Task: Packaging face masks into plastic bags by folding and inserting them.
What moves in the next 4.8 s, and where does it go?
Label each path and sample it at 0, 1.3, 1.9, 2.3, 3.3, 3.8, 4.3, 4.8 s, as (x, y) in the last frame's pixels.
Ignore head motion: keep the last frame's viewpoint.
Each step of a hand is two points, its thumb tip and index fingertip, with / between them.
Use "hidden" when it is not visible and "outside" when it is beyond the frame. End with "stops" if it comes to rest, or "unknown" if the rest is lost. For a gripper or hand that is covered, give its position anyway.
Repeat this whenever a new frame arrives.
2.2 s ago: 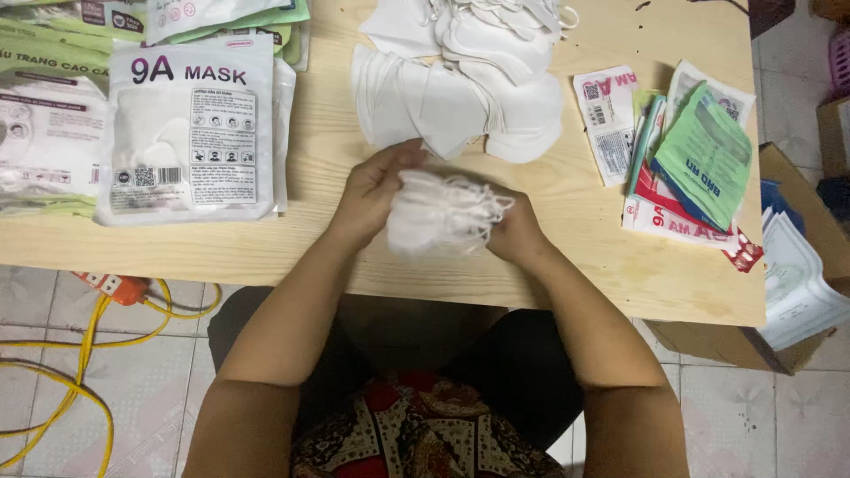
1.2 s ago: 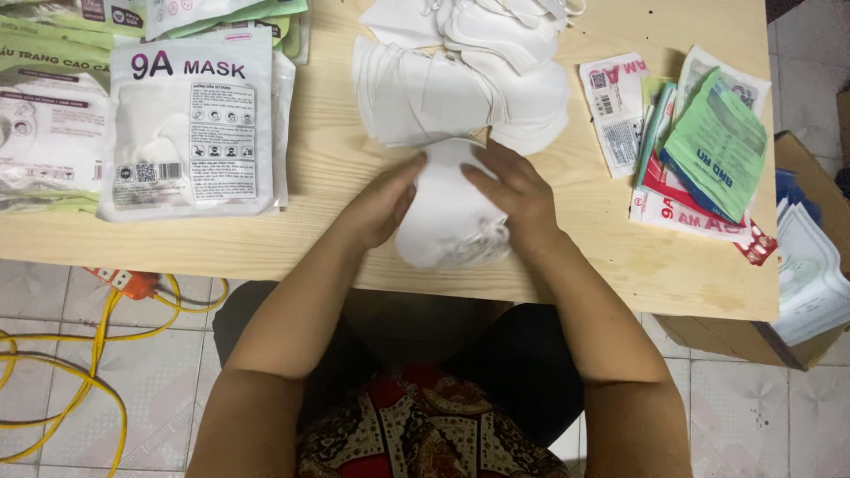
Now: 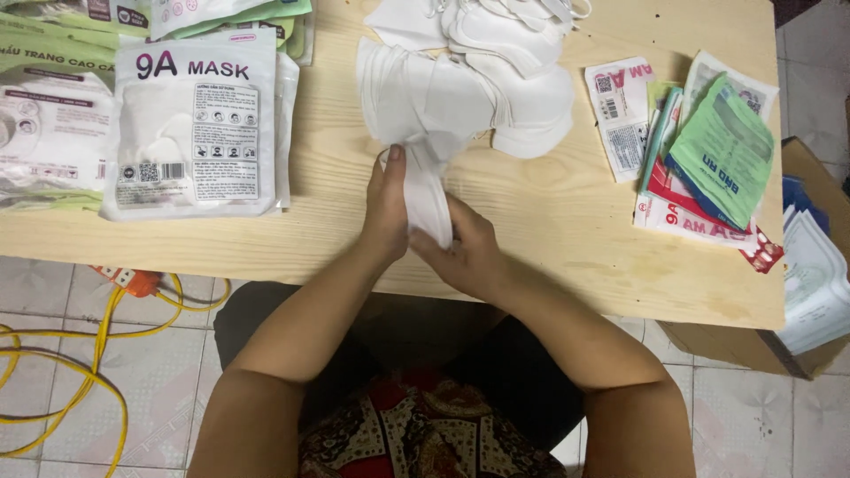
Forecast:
stack of white face masks: (426, 193) (429, 211) stops
left hand: (395, 147)/(406, 141) (410, 144)/(433, 148) (411, 150)/(438, 156) stops
right hand: (413, 234)/(424, 194) (450, 222)/(444, 196) (443, 228)/(444, 192) (459, 215)/(443, 194) (441, 232)/(445, 188) (445, 228)/(445, 191) (444, 225)/(437, 197) (434, 244)/(440, 194)

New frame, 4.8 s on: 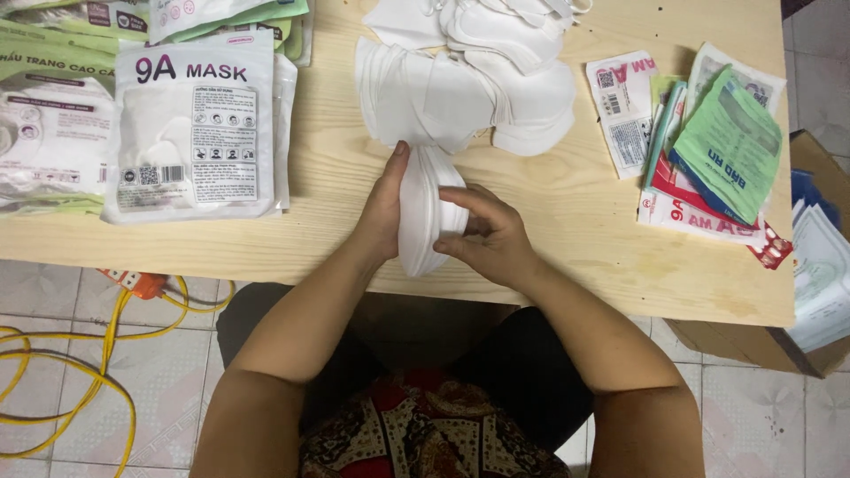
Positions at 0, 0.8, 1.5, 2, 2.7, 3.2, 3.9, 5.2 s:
stack of white face masks: (429, 210) (433, 209) (435, 208) (467, 162) (413, 157) (347, 134) (368, 144) (493, 201)
green Bao An 9A plastic bag: (728, 145) (728, 145) (728, 145) (728, 145) (728, 145) (732, 131) (470, 146) (405, 170)
left hand: (407, 144)/(441, 152) (410, 143)/(438, 149) (411, 139)/(431, 149) (414, 144)/(366, 125) (401, 170)/(395, 154) (331, 120)/(348, 105) (352, 126)/(354, 101) (449, 196)/(449, 185)
right hand: (435, 244)/(440, 193) (455, 217)/(454, 174) (455, 211)/(458, 161) (498, 181)/(528, 125) (537, 168)/(542, 135) (697, 177)/(700, 170) (472, 217)/(463, 210) (512, 209)/(514, 186)

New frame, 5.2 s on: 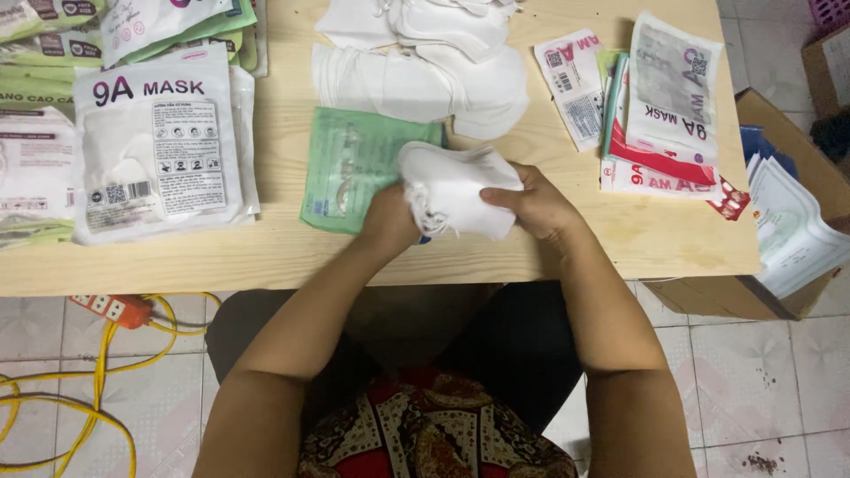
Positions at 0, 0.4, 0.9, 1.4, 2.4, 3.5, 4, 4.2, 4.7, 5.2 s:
green Bao An 9A plastic bag: (369, 170) (363, 157) (380, 157) (398, 169) (432, 231) (432, 232) (409, 163) (439, 213) (441, 215) (443, 219)
left hand: (417, 191)/(415, 181) (410, 188)/(405, 164) (427, 192)/(435, 158) (462, 219)/(470, 191) (402, 171)/(391, 165) (407, 214)/(391, 191) (418, 231)/(434, 195) (489, 274)/(503, 211) (437, 220)/(437, 189) (411, 219)/(377, 183)
right hand: (476, 195)/(476, 174) (480, 196)/(475, 170) (446, 194)/(455, 166) (444, 217)/(443, 215) (414, 221)/(407, 194) (472, 237)/(470, 207) (508, 201)/(475, 182) (507, 178)/(481, 170) (454, 223)/(437, 184) (491, 217)/(518, 180)

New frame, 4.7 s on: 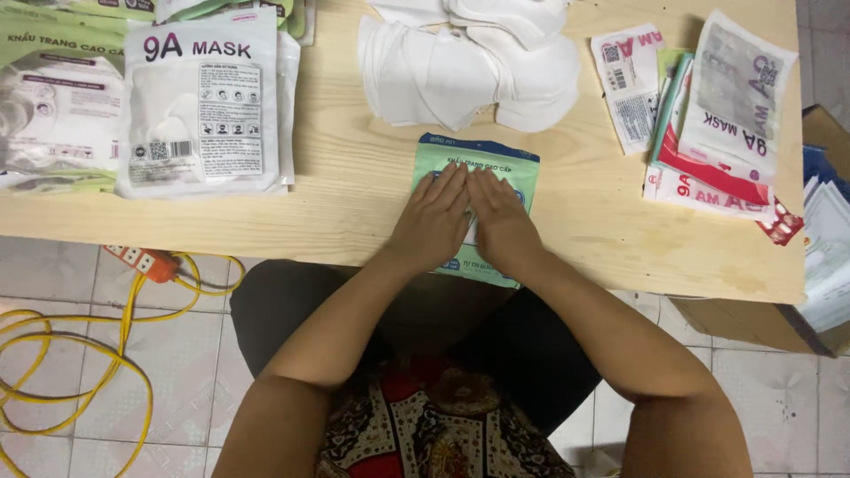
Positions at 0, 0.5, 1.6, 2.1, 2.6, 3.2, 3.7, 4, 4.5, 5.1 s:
green Bao An 9A plastic bag: (471, 210) (474, 215) (132, 104) (55, 91) (49, 83) stops
white folded face mask: hidden hidden hidden hidden hidden (542, 72) (536, 72) (531, 69) (514, 57) (425, 180)
left hand: (467, 214)/(470, 183) (441, 211)/(410, 170) (221, 257)/(190, 244) (283, 253)/(266, 235) (308, 222)/(283, 194) (413, 150)/(407, 133) (414, 155)/(412, 139) (413, 158)/(410, 141) (402, 142)/(395, 112) (397, 153)/(414, 143)
right hand: (483, 219)/(471, 177) (522, 217)/(556, 181) (136, 68)/(150, 46) (67, 47)/outside (363, 119)/(350, 92) (531, 108)/(529, 88) (527, 111)/(525, 91) (521, 101)/(518, 92) (499, 109)/(499, 98) (527, 135)/(518, 97)

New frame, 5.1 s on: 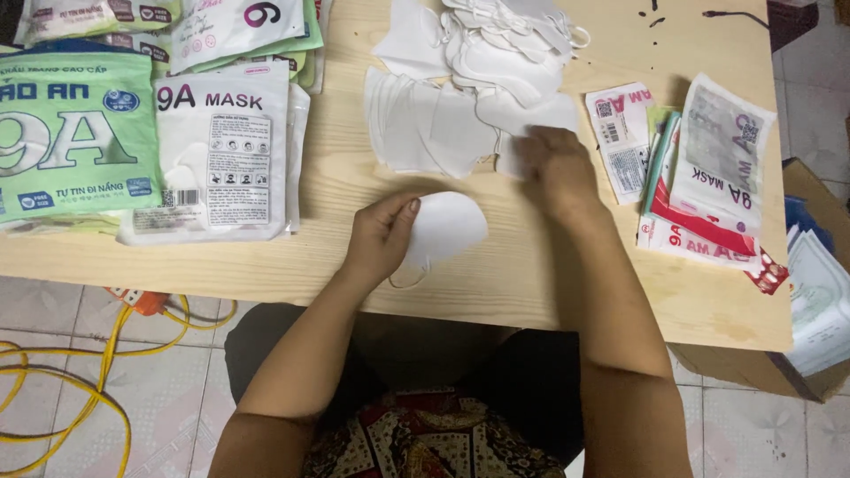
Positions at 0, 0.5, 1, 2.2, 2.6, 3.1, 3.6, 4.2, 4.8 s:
white folded face mask: (436, 231) (434, 231) (427, 214) hidden hidden hidden hidden hidden hidden
white folded face mask: (531, 125) (529, 130) (492, 253) (435, 229) (436, 229) (428, 220) hidden hidden hidden
white folded face mask: hidden hidden (528, 130) (528, 130) (528, 131) (529, 115) (445, 244) (440, 239) (429, 231)
right hand: (530, 184)/(522, 149) (544, 156)/(538, 147) (496, 193)/(483, 191) (539, 175)/(532, 142) (540, 160)/(533, 147) (574, 118)/(570, 111) (454, 212)/(449, 193) (460, 189)/(458, 169) (537, 160)/(530, 147)

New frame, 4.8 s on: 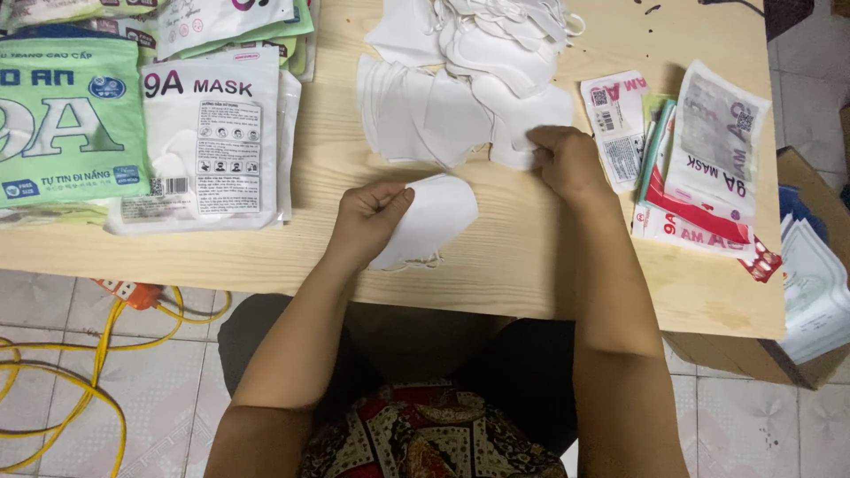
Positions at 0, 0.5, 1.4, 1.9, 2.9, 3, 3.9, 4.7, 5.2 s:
white folded face mask: (526, 119) (526, 119) (440, 229) (434, 232) (425, 222) (423, 222) hidden hidden hidden
white folded face mask: hidden hidden (529, 125) (529, 125) (526, 122) (526, 122) (438, 235) (429, 224) (430, 224)
right hand: (534, 150)/(527, 137) (532, 147)/(527, 136) (451, 191)/(448, 172) (441, 189)/(440, 180) (524, 158)/(522, 141) (523, 158)/(520, 143) (440, 201)/(439, 191) (508, 145)/(506, 132) (515, 145)/(511, 137)

